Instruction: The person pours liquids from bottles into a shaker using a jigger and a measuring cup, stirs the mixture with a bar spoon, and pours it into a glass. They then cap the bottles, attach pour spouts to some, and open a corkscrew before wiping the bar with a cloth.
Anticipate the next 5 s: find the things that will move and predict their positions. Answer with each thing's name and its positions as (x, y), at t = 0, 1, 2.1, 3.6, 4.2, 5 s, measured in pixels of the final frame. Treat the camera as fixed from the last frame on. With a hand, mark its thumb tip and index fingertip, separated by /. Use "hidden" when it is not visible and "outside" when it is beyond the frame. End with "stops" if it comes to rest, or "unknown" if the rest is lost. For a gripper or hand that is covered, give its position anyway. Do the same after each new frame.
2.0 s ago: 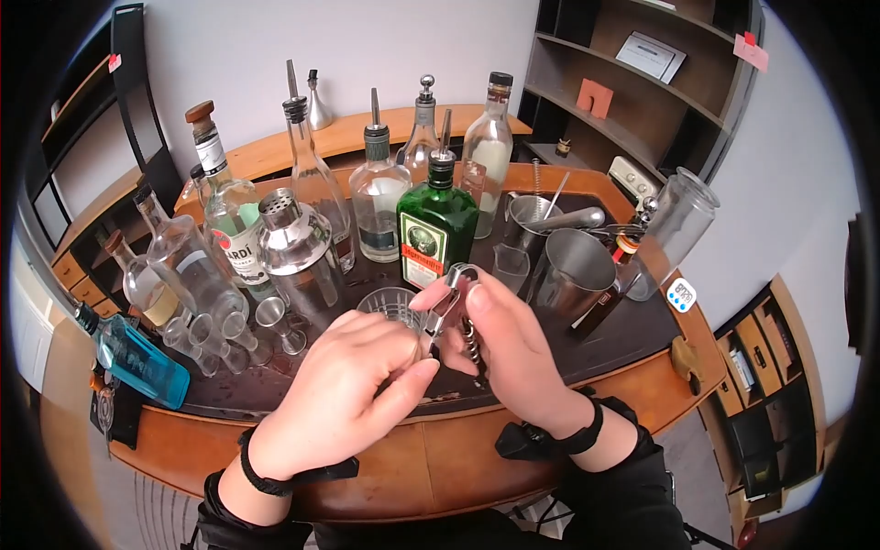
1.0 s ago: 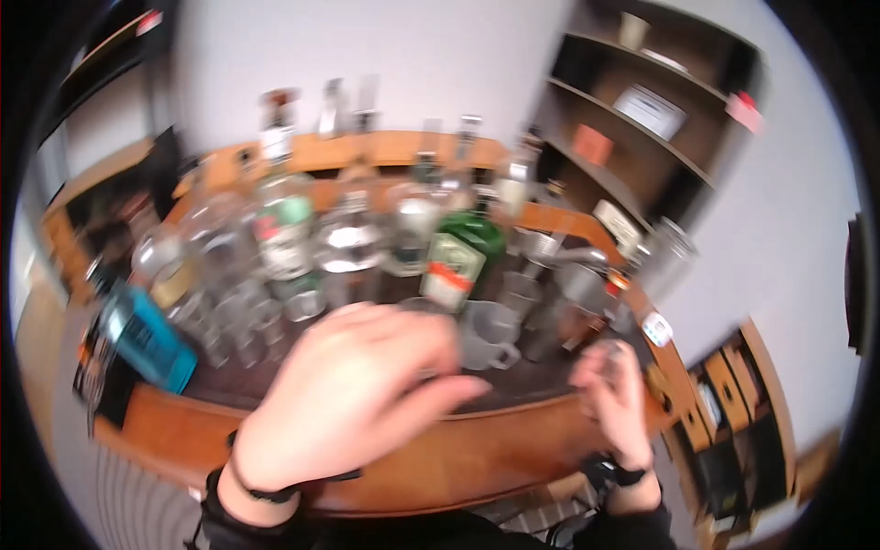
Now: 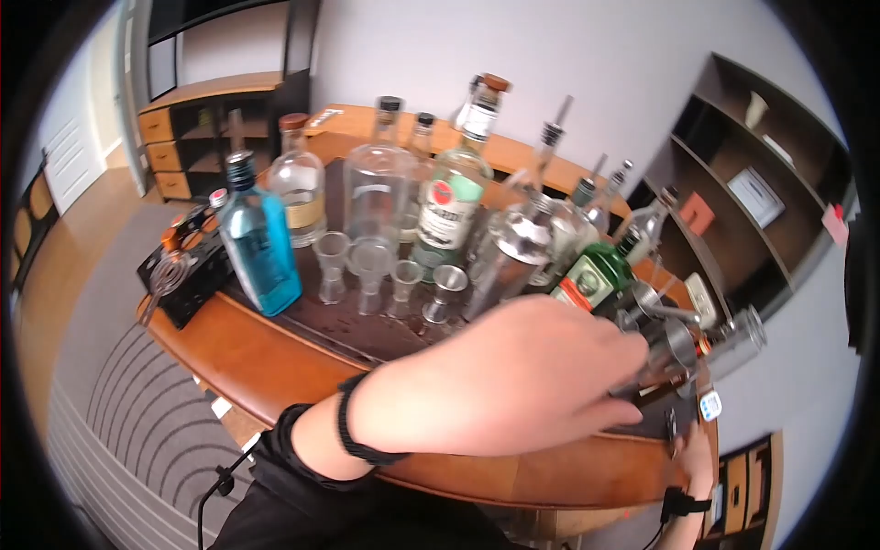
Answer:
left hand: (616, 414)/(607, 375) (587, 343)/(598, 293) (554, 372)/(576, 290) (562, 365)/(576, 290) (562, 367)/(574, 291) (588, 350)/(603, 297)
right hand: (680, 438)/(688, 430) (640, 328)/(643, 304) (609, 350)/(618, 326) (632, 350)/(633, 315) (633, 348)/(634, 316) (643, 344)/(644, 314)

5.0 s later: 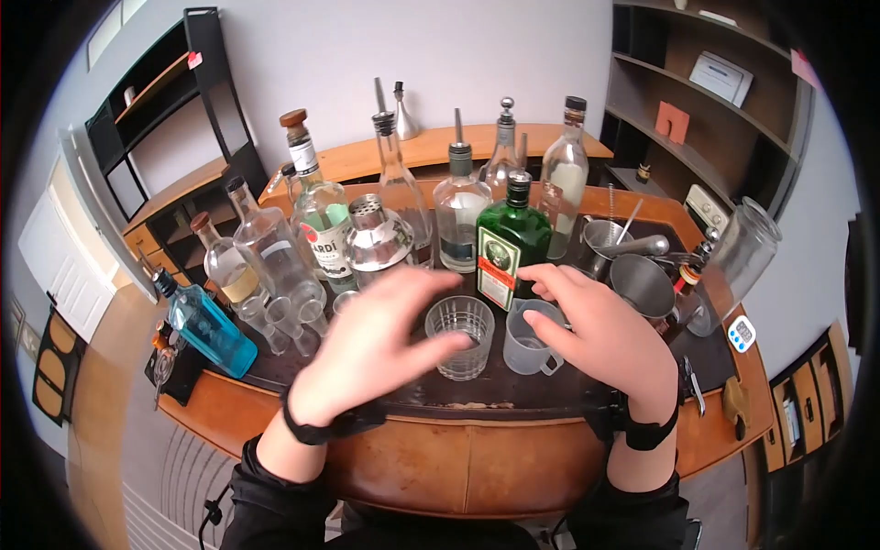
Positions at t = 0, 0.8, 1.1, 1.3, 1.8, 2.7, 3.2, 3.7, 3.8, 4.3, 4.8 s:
translucent plastic measuring cup: (532, 337) (532, 337) (532, 337) (528, 337) (539, 316) (540, 327) (548, 328) stops
left hand: (452, 346)/(451, 278) (406, 287)/(389, 224) (473, 373)/(478, 282) (472, 372)/(474, 280) (473, 364)/(471, 277) (471, 357)/(459, 279) (266, 302)/(203, 226) (184, 333)/(157, 315) (179, 335)/(158, 318) (148, 354)/(144, 349) (165, 345)/(155, 342)
right hand: (535, 317)/(532, 276) (533, 339)/(540, 313) (536, 325)/(537, 289) (530, 337)/(537, 284) (538, 325)/(553, 272) (526, 324)/(542, 283) (513, 323)/(510, 280) (535, 321)/(531, 277) (534, 323)/(532, 279) (521, 325)/(515, 287) (502, 338)/(496, 302)

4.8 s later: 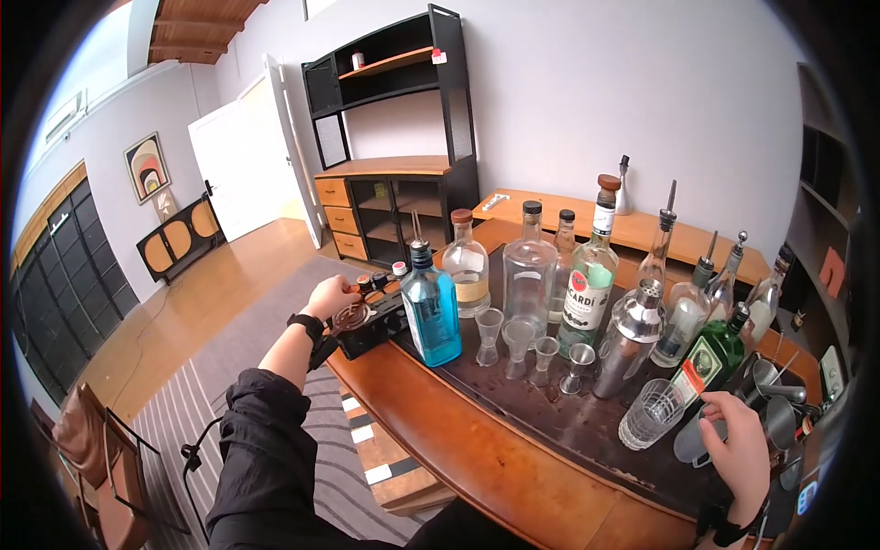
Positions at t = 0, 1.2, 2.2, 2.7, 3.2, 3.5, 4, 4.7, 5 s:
steel Hawthorne cocktail strainer: (352, 316) (352, 316) (352, 316) (352, 316) (339, 306) (356, 314) (581, 445) (592, 494) (589, 496)
left hand: (360, 299)/(348, 290) (367, 284)/(365, 279) (382, 275)/(369, 260) (312, 314)/(319, 329) (317, 335)/(329, 339) (332, 365)/(349, 368) (517, 478)/(532, 482) (525, 490)/(547, 488) (522, 485)/(542, 482)
right hand: (705, 426)/(712, 398) (696, 429)/(700, 402) (690, 430)/(694, 404) (688, 437)/(694, 409) (682, 439)/(687, 412) (678, 439)/(683, 412) (641, 470)/(637, 441) (654, 477)/(642, 463) (653, 479)/(641, 466)

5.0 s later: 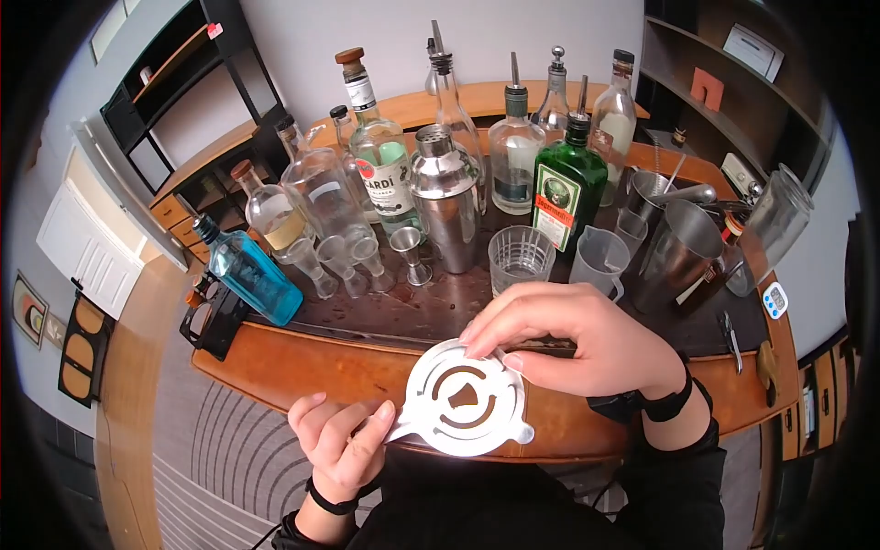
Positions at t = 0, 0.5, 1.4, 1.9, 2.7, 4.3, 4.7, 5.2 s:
steel Hawthorne cocktail strainer: (465, 397) (187, 354) (200, 320) stops
left hand: (381, 415)/(386, 407) (196, 401)/(202, 399) (184, 353)/(188, 356) (188, 349)/(193, 353) (174, 349)/(178, 350) (207, 335)/(169, 334) (206, 336)/(167, 332) (247, 280)/(210, 260)
right hand: (514, 361)/(479, 352) (510, 362)/(484, 345) (507, 368)/(480, 351) (503, 368)/(478, 352) (498, 370)/(477, 354) unknown

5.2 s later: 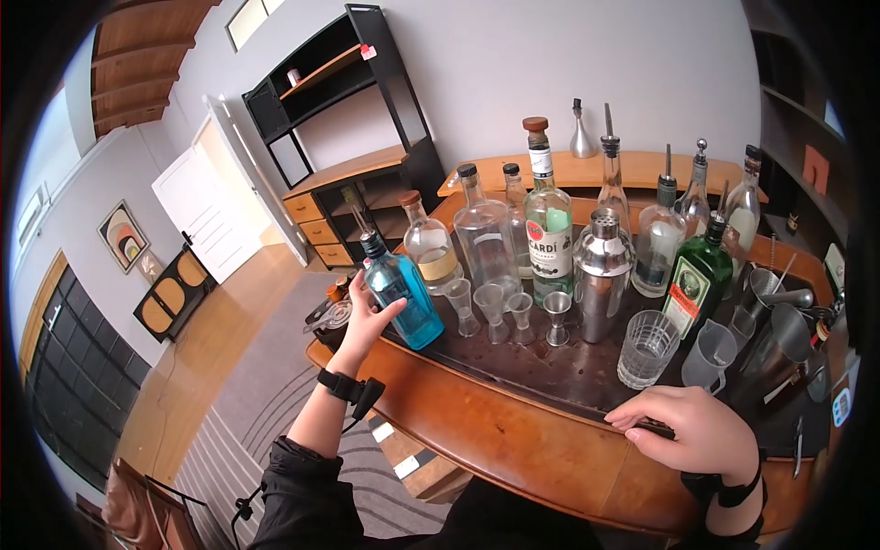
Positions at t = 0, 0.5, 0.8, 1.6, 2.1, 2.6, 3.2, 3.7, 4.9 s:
left hand: (400, 301)/(364, 271) (412, 301)/(378, 280) (414, 299)/(379, 277) (404, 293)/(375, 275) (399, 290)/(373, 273) (399, 289)/(373, 275) (399, 290)/(370, 274) (396, 293)/(364, 276) (657, 375)/(641, 297)
right hand: (634, 434)/(618, 419) (639, 440)/(625, 421) (642, 444)/(626, 426) (649, 438)/(649, 422) (642, 432)/(655, 432) (656, 425)/(662, 419) (652, 425)/(667, 419) unknown

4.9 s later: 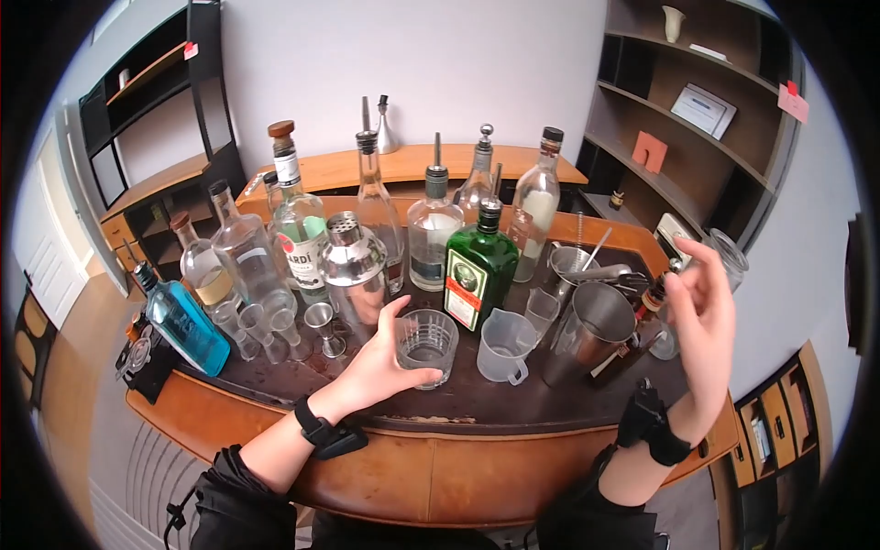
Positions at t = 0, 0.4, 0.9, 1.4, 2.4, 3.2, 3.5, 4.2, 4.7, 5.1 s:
cut-pattern rocks glass: (426, 348) (416, 354) (406, 365) (401, 352) (411, 361) stops
brown wooden-topped cork stopper: (280, 129) (280, 129) (280, 129) (280, 129) (280, 129) (280, 129) (280, 131) (278, 136) (273, 106) (280, 137)
left hand: (438, 377)/(405, 299) (429, 386)/(394, 308) (415, 411)/(375, 314) (404, 391)/(362, 298) (405, 394)/(391, 309) (292, 215)/(287, 190) (304, 223)/(295, 199) stops
right hand: (662, 280)/(671, 246) (469, 383)/(467, 298) (410, 412)/(416, 283) (392, 397)/(402, 318) (403, 394)/(418, 334) (258, 138)/(266, 119) (263, 136)/(288, 136) (270, 136)/(289, 135) (258, 95)/(278, 97) (266, 129)/(280, 140)

